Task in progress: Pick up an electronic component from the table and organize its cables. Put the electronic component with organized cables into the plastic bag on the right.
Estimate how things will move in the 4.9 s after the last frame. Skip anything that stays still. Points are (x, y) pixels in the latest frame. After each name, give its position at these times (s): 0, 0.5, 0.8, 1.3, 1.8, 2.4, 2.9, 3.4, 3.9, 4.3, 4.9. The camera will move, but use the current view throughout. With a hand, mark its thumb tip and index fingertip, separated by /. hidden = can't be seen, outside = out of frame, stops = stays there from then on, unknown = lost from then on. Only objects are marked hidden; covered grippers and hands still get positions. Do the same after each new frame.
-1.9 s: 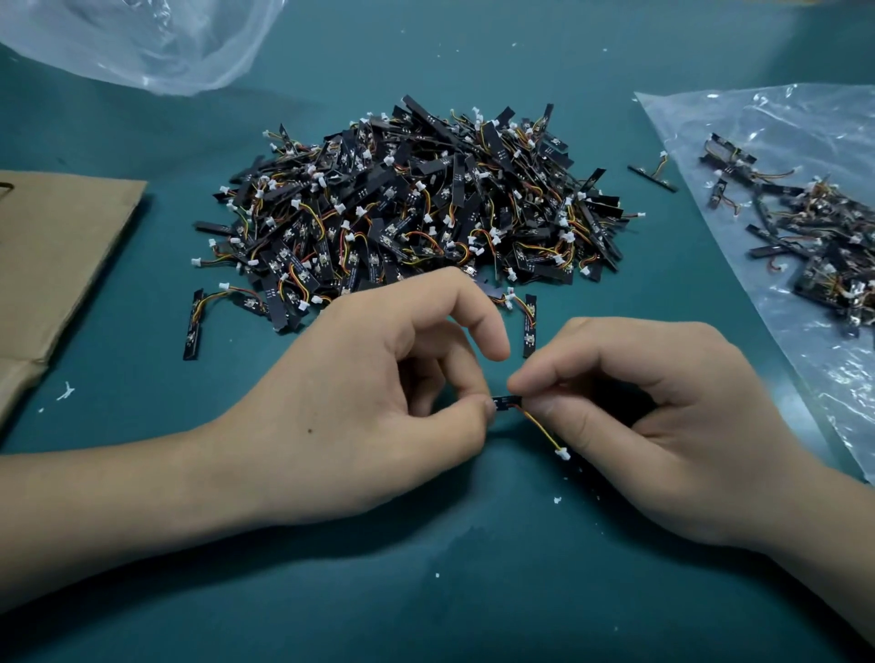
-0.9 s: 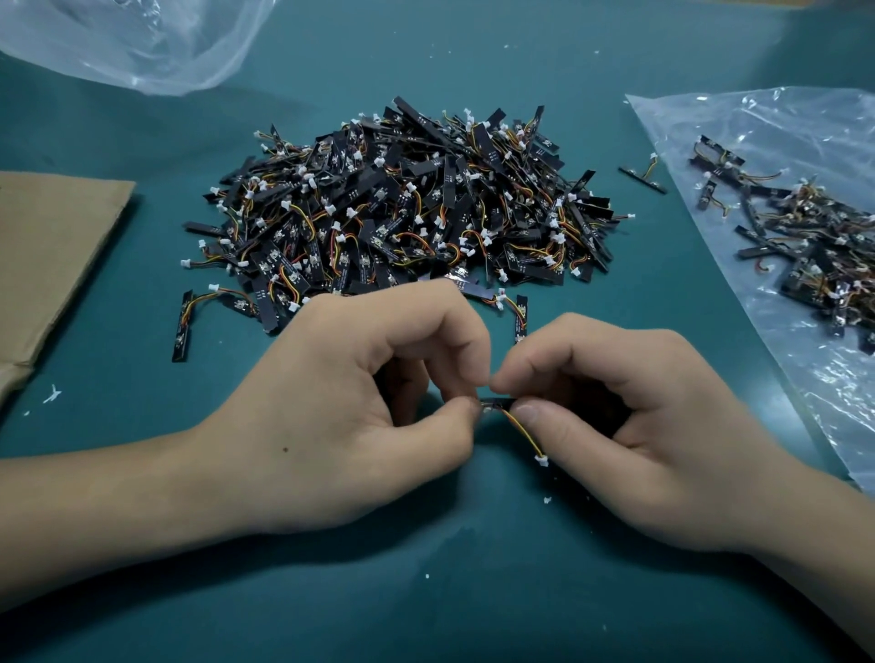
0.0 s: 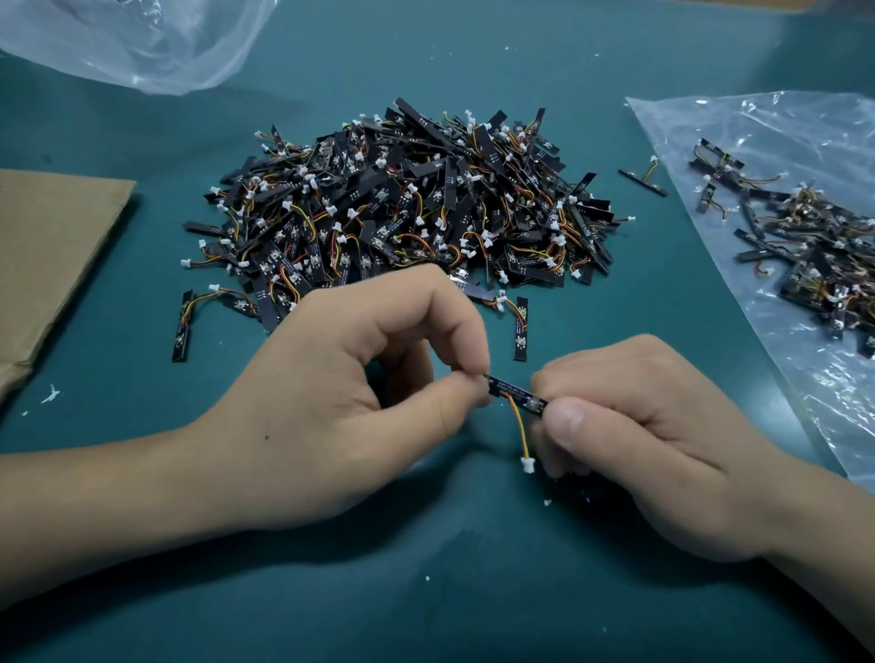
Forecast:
black circuit strip with wires and white plug: (521, 328) (521, 328) (523, 328) (529, 350) (501, 397) (509, 395) (509, 395) (515, 387) (517, 394) (514, 394) (513, 404)
left hand: (487, 369)/(478, 356) (455, 341)/(485, 307) (451, 346)/(482, 327) (482, 413)/(520, 365) (511, 419)/(516, 390) (491, 402)/(480, 420) (504, 411)/(492, 417) (528, 409)/(532, 386) (552, 409)/(529, 403) (512, 399)/(523, 398) (528, 411)/(516, 409)
right hand: (539, 393)/(566, 458) (605, 296)/(598, 212) (518, 361)/(510, 337) (542, 346)/(546, 352) (494, 411)/(471, 410) (518, 390)/(535, 430) (532, 390)/(543, 444) (537, 387)/(533, 433) (537, 386)/(542, 437) (540, 385)/(539, 435) (534, 394)/(541, 440)

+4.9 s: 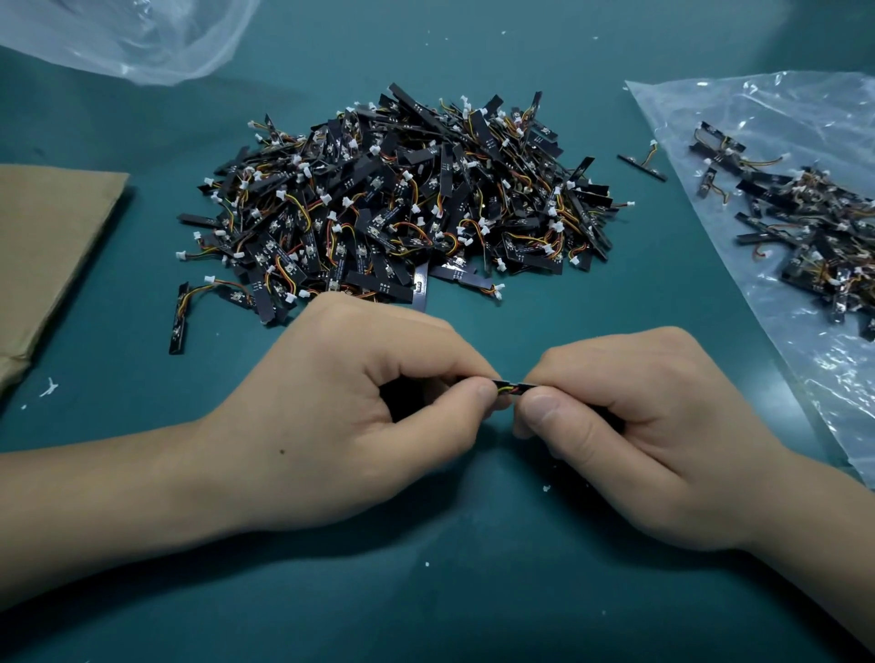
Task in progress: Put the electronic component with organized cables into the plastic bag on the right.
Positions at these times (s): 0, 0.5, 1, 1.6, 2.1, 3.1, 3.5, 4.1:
black circuit strip with wires and white plug: (510, 388) (510, 398) (510, 399) (505, 396) (508, 396) (499, 409) stops
left hand: (524, 396)/(514, 395) (530, 395)/(522, 392) (514, 387)/(523, 394) (501, 391)/(509, 391) (493, 384)/(496, 388) (483, 378)/(486, 420) (484, 388)/(461, 405) (475, 372)/(456, 403)
right hand: (531, 379)/(540, 426) (528, 390)/(537, 435) (530, 384)/(531, 432) (529, 387)/(531, 435) (526, 387)/(528, 434) (536, 399)/(559, 437) (526, 406)/(566, 439) (520, 411)/(567, 441)

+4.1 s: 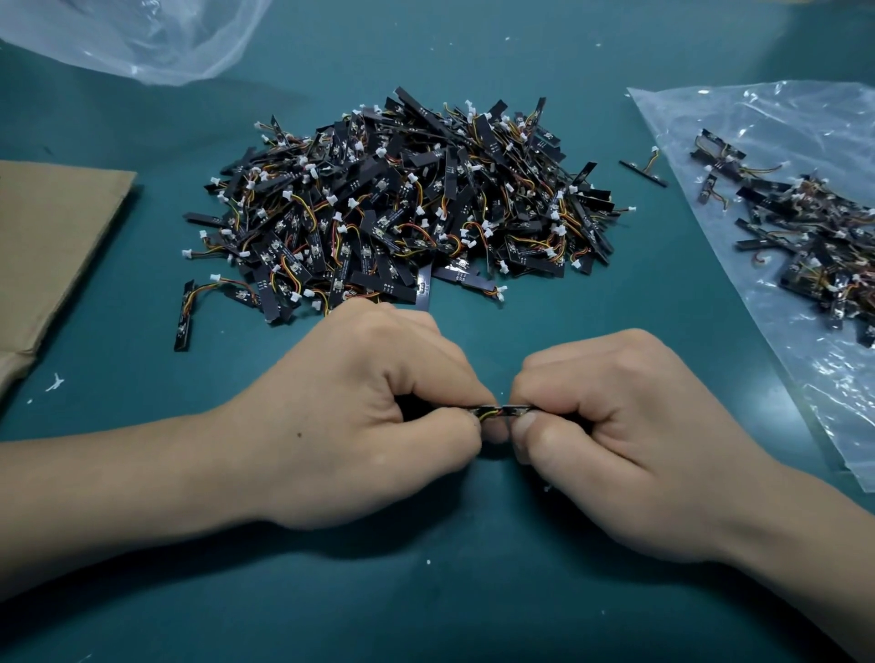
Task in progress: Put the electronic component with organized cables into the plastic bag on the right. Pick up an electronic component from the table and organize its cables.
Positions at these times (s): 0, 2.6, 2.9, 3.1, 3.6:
right hand: (522, 412)/(568, 442) (496, 394)/(487, 372) (493, 392)/(471, 343) (494, 388)/(473, 343) (505, 377)/(485, 328)

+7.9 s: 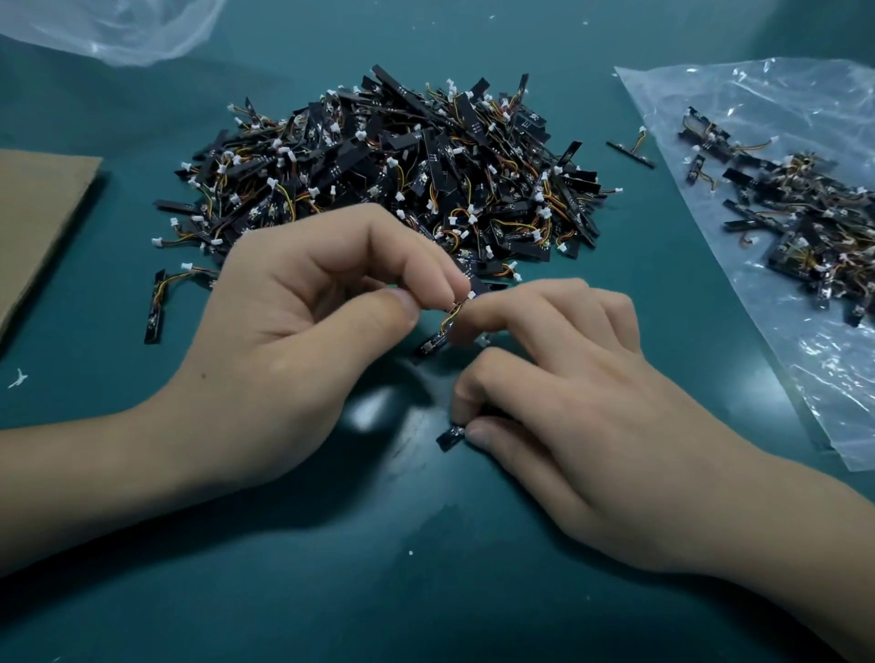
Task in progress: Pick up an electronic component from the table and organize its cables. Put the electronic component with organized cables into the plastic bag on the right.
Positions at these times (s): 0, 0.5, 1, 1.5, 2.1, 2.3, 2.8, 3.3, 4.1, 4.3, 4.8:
black circuit strip with wires and white plug: (458, 435) (476, 394) (497, 346) (507, 331) (489, 320) (486, 316) (482, 319) (472, 333) (471, 337) (470, 334) (493, 328)
left hand: (418, 293)/(452, 290) (475, 386)/(492, 368) (494, 346)/(484, 343) (483, 344)/(479, 338) (451, 313)/(457, 307) (455, 306)/(459, 299) (460, 330)/(459, 327) (449, 331)/(445, 332) (453, 337)/(451, 330) (452, 336)/(452, 331) (454, 328)/(450, 336)

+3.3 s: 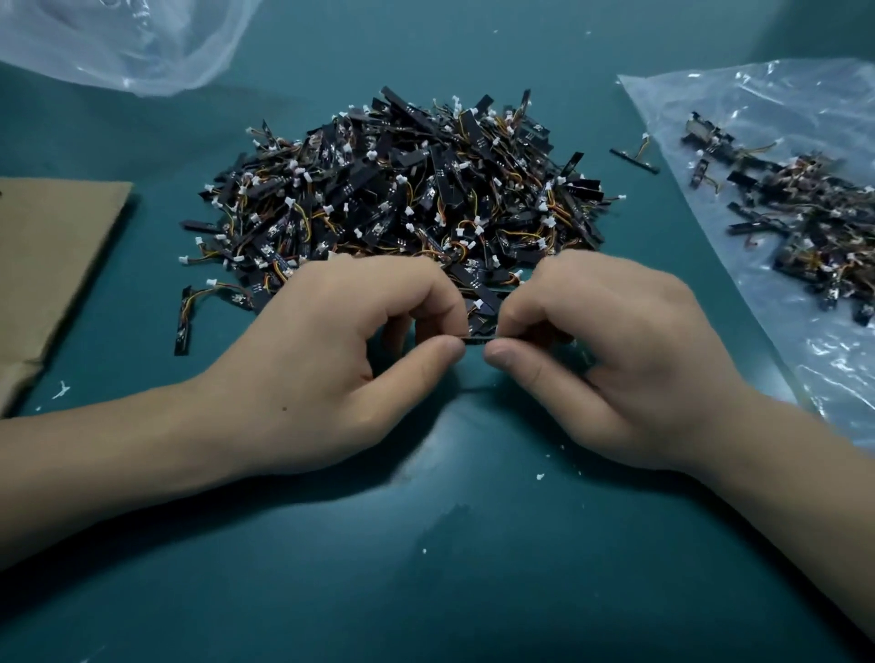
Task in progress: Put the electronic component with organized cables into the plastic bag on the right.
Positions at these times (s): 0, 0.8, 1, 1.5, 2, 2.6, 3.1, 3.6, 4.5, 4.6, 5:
black circuit strip with wires and white plug: (480, 339) (479, 343) (477, 341) (499, 334) (493, 343) (483, 360) stops
left hand: (457, 338)/(454, 339) (461, 344)/(459, 337) (461, 343)/(460, 338) (462, 335)/(458, 343) (467, 318)/(454, 352) (460, 362)/(447, 368) (474, 356)/(456, 362) (458, 366)/(445, 377) (458, 369)/(452, 368) (486, 343)/(473, 361) (460, 375)/(447, 380)
right hand: (497, 325)/(510, 328) (495, 335)/(506, 337) (494, 332)/(502, 334) (500, 327)/(509, 327) (493, 343)/(508, 335) (494, 352)/(510, 374) (493, 358)/(503, 383) (484, 360)/(482, 376) (487, 362)/(480, 377) (484, 369)/(482, 379) (488, 362)/(495, 382)

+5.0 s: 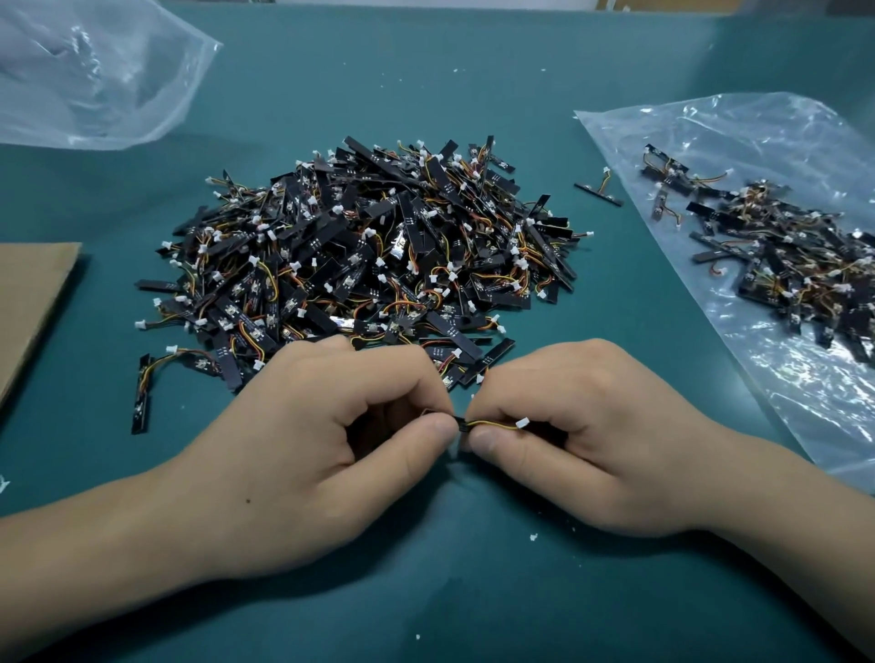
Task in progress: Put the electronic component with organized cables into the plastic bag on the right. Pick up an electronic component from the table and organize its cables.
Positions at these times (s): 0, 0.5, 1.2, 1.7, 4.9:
black circuit strip with wires and white plug: (488, 361) (488, 361) (488, 361) (468, 377) (472, 443)
left hand: (441, 439)/(428, 440) (436, 446)/(422, 449) (446, 426)/(460, 397) (439, 422)/(459, 402) (456, 444)/(451, 429)
right hand: (470, 421)/(479, 438) (472, 437)/(514, 452) (511, 336)/(496, 342) (483, 376)/(475, 373) (488, 435)/(549, 461)

